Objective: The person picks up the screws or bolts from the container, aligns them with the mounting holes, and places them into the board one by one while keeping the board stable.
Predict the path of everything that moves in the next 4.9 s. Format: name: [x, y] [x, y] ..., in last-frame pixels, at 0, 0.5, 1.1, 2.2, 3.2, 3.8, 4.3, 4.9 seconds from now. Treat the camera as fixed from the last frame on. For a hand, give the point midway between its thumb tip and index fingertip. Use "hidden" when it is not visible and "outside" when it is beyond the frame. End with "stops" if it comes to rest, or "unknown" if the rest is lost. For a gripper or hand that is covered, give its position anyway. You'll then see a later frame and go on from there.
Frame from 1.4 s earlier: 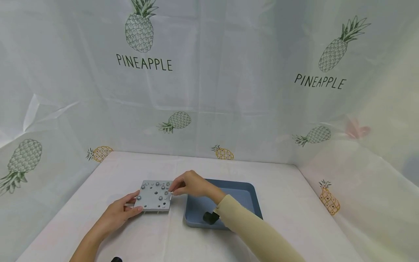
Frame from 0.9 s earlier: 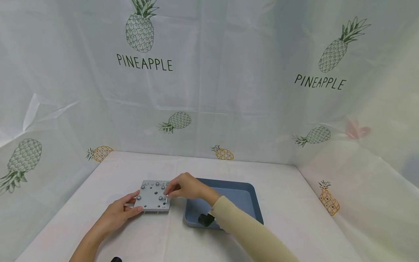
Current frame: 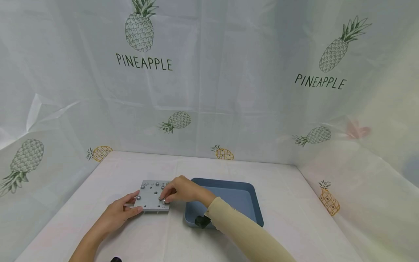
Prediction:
small silver screw: hidden hidden [193, 190] [193, 190] [198, 197] [198, 195] [194, 190] [180, 191]
right hand: [162, 204] [164, 204] [193, 185] [197, 194] [201, 199] [200, 196] [195, 191] [180, 193]

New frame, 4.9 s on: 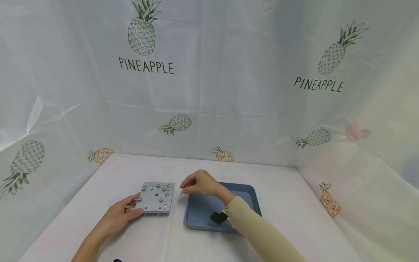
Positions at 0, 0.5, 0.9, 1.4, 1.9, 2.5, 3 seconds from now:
small silver screw: [181, 192] [170, 196] [163, 200] [160, 203] [160, 206] stops
right hand: [181, 194] [169, 199] [163, 201] [159, 205] [157, 208] [157, 210] [170, 203]

